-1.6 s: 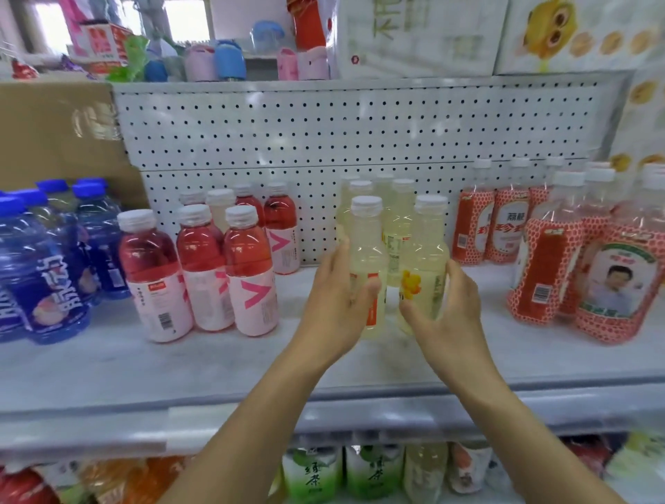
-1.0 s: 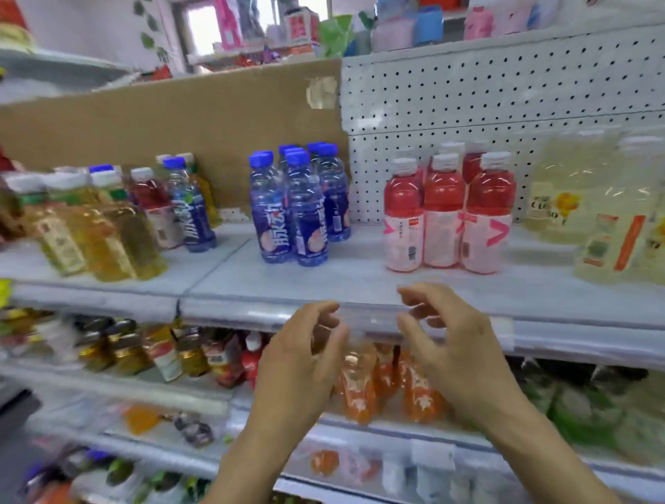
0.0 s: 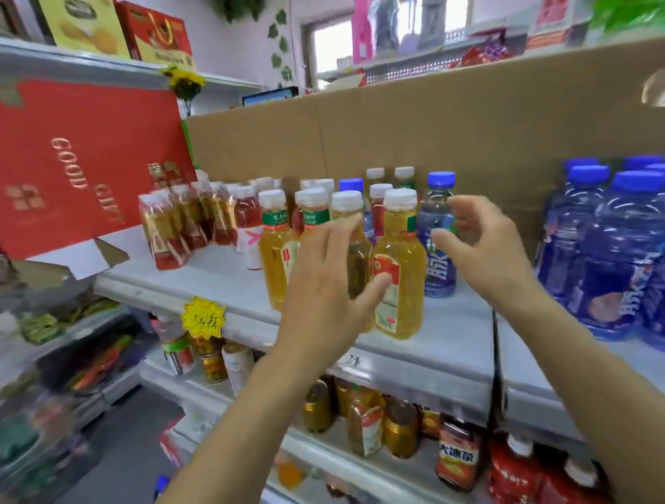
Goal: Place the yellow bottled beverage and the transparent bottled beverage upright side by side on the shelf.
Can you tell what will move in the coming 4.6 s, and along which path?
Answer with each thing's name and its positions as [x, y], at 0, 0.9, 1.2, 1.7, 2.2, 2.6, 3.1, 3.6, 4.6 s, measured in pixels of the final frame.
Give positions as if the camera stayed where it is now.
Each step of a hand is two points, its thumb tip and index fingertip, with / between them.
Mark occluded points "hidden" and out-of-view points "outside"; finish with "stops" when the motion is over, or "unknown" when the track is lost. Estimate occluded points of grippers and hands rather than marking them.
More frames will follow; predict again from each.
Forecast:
blue bottle with lime label: [437, 235] [571, 277] [588, 274] stops
yellow tea bottle with green neck: [399, 266] [399, 266] [399, 266] [425, 251] [437, 225] [432, 205] stops
yellow tea bottle with green neck: [353, 255] [353, 255] [353, 255] [353, 255] [353, 255] [413, 245] [431, 230] [436, 227] [436, 227]
blue bottle with peach label: [354, 189] [354, 189] [354, 189] [354, 189] [354, 189] [354, 189] [354, 189] [351, 239] [397, 249]
pink drink bottle with white cap: [379, 208] [379, 208] [379, 208] [379, 208] [379, 208] [379, 208] [379, 208] [383, 234] [437, 264]
left hand: [389, 273]/[360, 215] [411, 267]/[426, 177] [387, 232]/[388, 157] [360, 226]/[371, 180] [366, 224]/[374, 186] [409, 177]/[407, 154] [368, 196]/[366, 180] [357, 190]/[361, 177] [422, 220]/[410, 198]
right hand: [432, 232]/[441, 201] [525, 240]/[583, 213] [492, 215]/[576, 162] [401, 249]/[429, 223] [426, 210]/[463, 188] [390, 242]/[410, 213] [413, 215]/[448, 185] [376, 192]/[379, 178] [415, 251]/[451, 220]

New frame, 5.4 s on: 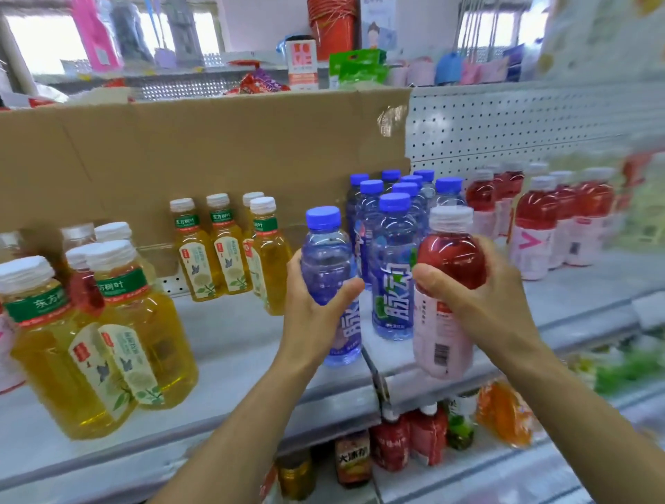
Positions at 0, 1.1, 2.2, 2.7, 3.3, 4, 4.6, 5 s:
blue bottle with peach label: [331, 286] [476, 258] [481, 247] stops
pink drink bottle with white cap: [448, 293] [591, 232] [578, 234] stops
yellow tea bottle with green neck: [62, 351] [62, 351] [62, 351] [62, 351] [149, 327] [213, 273] stops
yellow tea bottle with green neck: [143, 327] [143, 327] [143, 327] [143, 327] [230, 303] [253, 280] [252, 273] [252, 273]
pink drink bottle with white cap: [83, 281] [83, 281] [83, 281] [83, 281] [83, 281] [83, 281] [34, 328] outside
pale yellow lemon drink bottle: [116, 234] [116, 234] [116, 234] [116, 234] [116, 234] [116, 234] [116, 234] [128, 288]
left hand: [362, 280]/[321, 248] [516, 244]/[443, 224] [430, 316]/[394, 280] [118, 410]/[30, 375] [184, 352]/[146, 313] [170, 306]/[104, 275] [99, 328]/[44, 297] [70, 340]/[23, 301]
right hand: [415, 272]/[438, 248] [573, 217]/[595, 195] [466, 293]/[476, 246] [171, 397]/[195, 321] [211, 333]/[242, 293] [235, 313]/[265, 265] [143, 296]/[163, 253] [87, 303]/[135, 263]

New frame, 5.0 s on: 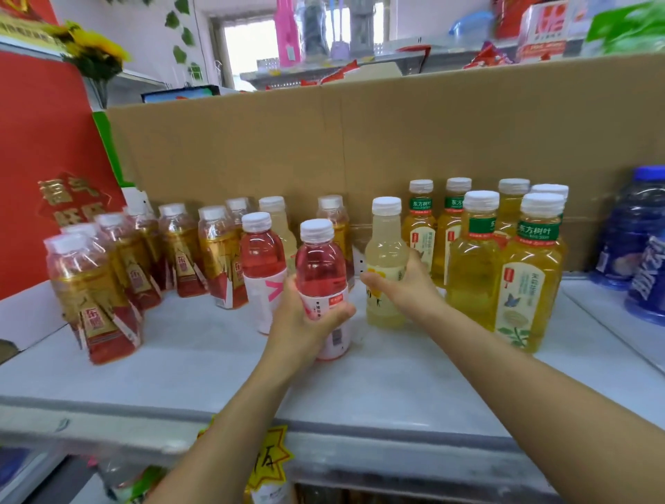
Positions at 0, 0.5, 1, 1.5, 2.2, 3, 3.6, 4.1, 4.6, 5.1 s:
pink drink bottle with white cap: [322, 290] [315, 302] [433, 333] outside outside outside outside outside stops
pale yellow lemon drink bottle: [387, 264] [387, 297] [584, 342] hidden hidden outside outside outside stops
left hand: [357, 305]/[319, 260] [352, 315]/[319, 266] [483, 344]/[442, 304] outside outside outside outside outside outside outside
right hand: [359, 272]/[389, 240] [366, 308]/[391, 268] [514, 332]/[542, 292] outside outside outside outside outside outside outside

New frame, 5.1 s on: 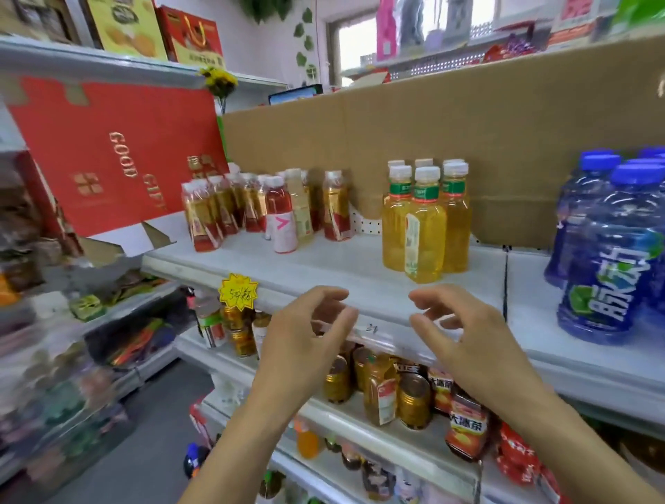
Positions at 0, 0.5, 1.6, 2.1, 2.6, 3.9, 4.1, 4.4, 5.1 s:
pink drink bottle with white cap: [281, 215] [281, 215] [266, 218] [266, 218] [328, 245] outside outside outside outside
pale yellow lemon drink bottle: [299, 205] [299, 205] [292, 206] [291, 215] [357, 260] hidden hidden hidden hidden
left hand: [352, 310]/[351, 294] [287, 241]/[277, 222] [273, 220]/[264, 204] [266, 213]/[275, 203] [335, 240]/[333, 223] outside outside outside outside
right hand: [411, 317]/[405, 296] [312, 239]/[312, 228] [280, 209]/[295, 200] [285, 213]/[299, 199] [344, 257]/[365, 240] unknown

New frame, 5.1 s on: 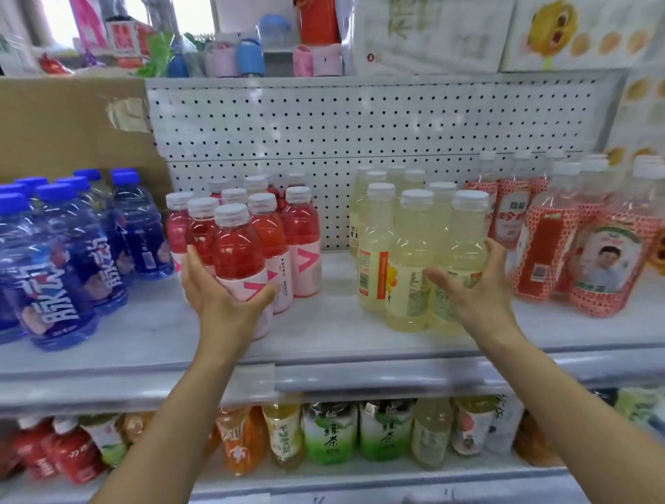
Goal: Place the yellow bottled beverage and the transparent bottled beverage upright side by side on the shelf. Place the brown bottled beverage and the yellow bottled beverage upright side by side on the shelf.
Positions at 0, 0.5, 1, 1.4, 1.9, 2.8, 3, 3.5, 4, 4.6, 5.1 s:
left hand: [278, 283]/[192, 242] [275, 312]/[210, 264] [273, 321]/[208, 260] [273, 343]/[230, 286] outside outside outside outside outside outside outside
right hand: [427, 268]/[469, 236] [416, 310]/[477, 263] [433, 287]/[476, 248] [371, 341]/[402, 289] [7, 449]/[3, 411] outside outside outside outside outside outside

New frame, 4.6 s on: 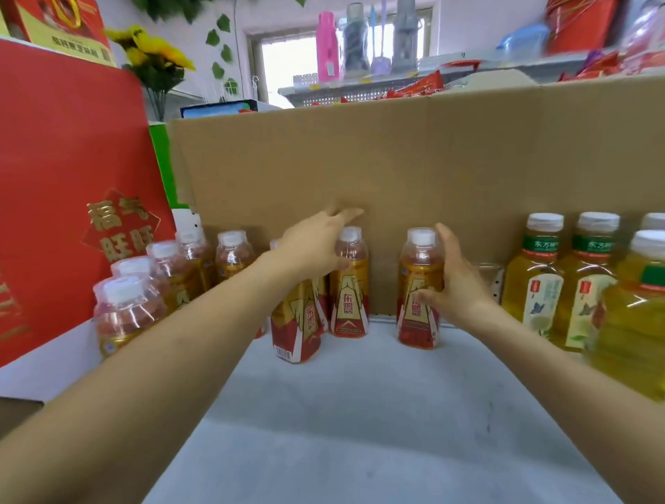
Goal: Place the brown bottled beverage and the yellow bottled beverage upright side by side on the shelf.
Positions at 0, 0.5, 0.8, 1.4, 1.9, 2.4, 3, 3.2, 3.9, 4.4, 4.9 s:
gold and red energy drink bottle: [420, 289] [385, 281] [377, 253] stops
gold and red energy drink bottle: [295, 310] [295, 310] [297, 302] [394, 306] [394, 306] [393, 304] [385, 308] [385, 308] [385, 308] [379, 304] [281, 322]
gold and red energy drink bottle: [236, 265] [236, 265] [236, 265] [236, 265] [254, 296] [328, 307] [334, 303] stops
gold and red energy drink bottle: [130, 317] [130, 317] [130, 317] [130, 317] [130, 317] [130, 317] [130, 317] [130, 317] [255, 326] [278, 302] [197, 313]
gold and red energy drink bottle: [138, 270] [138, 270] [138, 270] [138, 270] [138, 270] [138, 270] [138, 270] [138, 270] [138, 270] [138, 270] [156, 326]
left hand: [349, 262]/[360, 204] [349, 242]/[342, 208] [316, 267]/[295, 233] [268, 245]/[247, 215] [275, 282]/[231, 264] [347, 364]/[324, 308] [332, 342]/[307, 287] [228, 356]/[196, 307] [273, 362]/[256, 315] [301, 331]/[290, 293] [95, 300]/[133, 301]
right hand: [413, 294]/[436, 222] [381, 289]/[402, 222] [347, 310]/[358, 256] [376, 333]/[397, 297] [378, 334]/[400, 300] [380, 350]/[402, 305] [382, 313]/[418, 260] [342, 294]/[365, 246] [365, 321]/[422, 281] [380, 345]/[406, 313] [189, 352]/[229, 297]

